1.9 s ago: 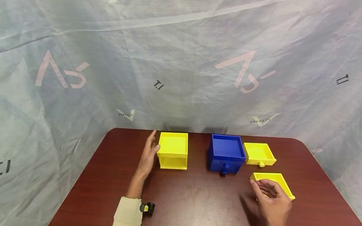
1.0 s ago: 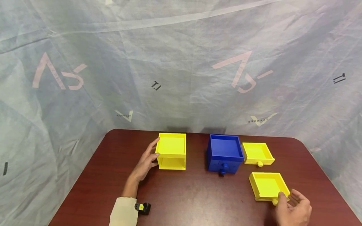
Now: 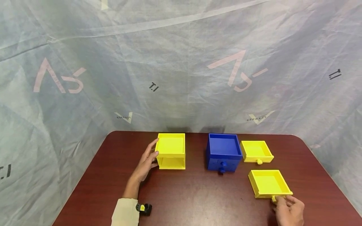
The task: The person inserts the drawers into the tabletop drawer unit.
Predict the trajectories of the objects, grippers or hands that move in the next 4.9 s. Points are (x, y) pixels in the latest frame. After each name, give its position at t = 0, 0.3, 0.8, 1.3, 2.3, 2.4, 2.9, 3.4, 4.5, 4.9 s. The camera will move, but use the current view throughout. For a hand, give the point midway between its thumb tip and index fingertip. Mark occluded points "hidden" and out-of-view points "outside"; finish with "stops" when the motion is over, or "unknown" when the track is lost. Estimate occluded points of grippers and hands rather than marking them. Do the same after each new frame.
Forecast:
yellow plastic drawer with knob: (270, 184) (270, 183) (267, 182) (266, 182) (263, 180) (264, 180) (265, 179) (265, 179) (261, 180) (259, 181)
right hand: (282, 198) (276, 199) (271, 196) (269, 195) (265, 193) (265, 193) (266, 192) (266, 192) (263, 195) (261, 197)

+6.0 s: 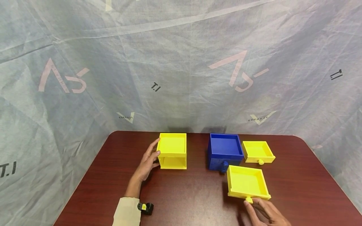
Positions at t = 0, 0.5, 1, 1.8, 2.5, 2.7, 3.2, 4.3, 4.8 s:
yellow plastic drawer with knob: (248, 183) (238, 184) (230, 184) (216, 183) (206, 179) (204, 178) (200, 177) (193, 174) (191, 173)
right hand: (250, 201) (241, 203) (232, 203) (219, 202) (209, 197) (206, 196) (201, 195) (194, 189) (192, 188)

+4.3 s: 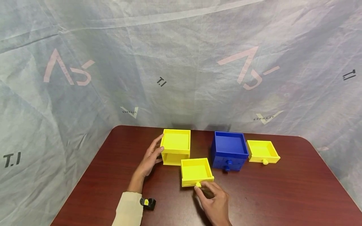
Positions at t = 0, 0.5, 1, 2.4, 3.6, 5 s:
yellow plastic drawer with knob: (197, 172) (195, 171) (192, 172) (192, 171) (190, 171) (185, 171)
right hand: (197, 187) (195, 186) (193, 186) (193, 186) (190, 186) (185, 186)

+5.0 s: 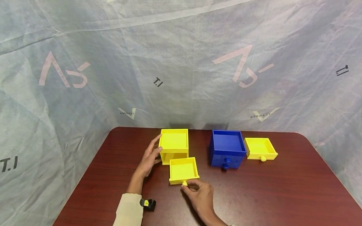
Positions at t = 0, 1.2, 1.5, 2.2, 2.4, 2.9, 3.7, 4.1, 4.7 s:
yellow plastic drawer with knob: (184, 170) (178, 170) (177, 170) (175, 170) stops
right hand: (184, 185) (177, 185) (176, 185) (173, 185) stops

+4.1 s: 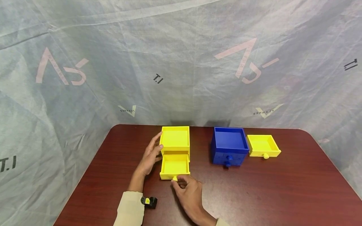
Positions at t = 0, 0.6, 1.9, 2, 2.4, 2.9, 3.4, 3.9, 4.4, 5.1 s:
yellow plastic drawer with knob: (175, 166) (175, 167) (176, 164) (175, 163) (175, 163) (175, 162) (175, 162) stops
right hand: (174, 181) (174, 181) (174, 177) (174, 176) (174, 176) (174, 175) (174, 174) (175, 171) (175, 169) (175, 166)

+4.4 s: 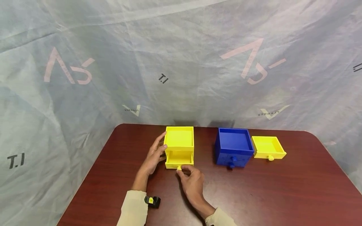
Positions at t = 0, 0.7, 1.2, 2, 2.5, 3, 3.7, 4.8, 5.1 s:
right hand: (178, 169) (179, 167) (179, 165) (179, 162) (179, 162) (180, 163) (184, 162) (193, 161) (198, 163)

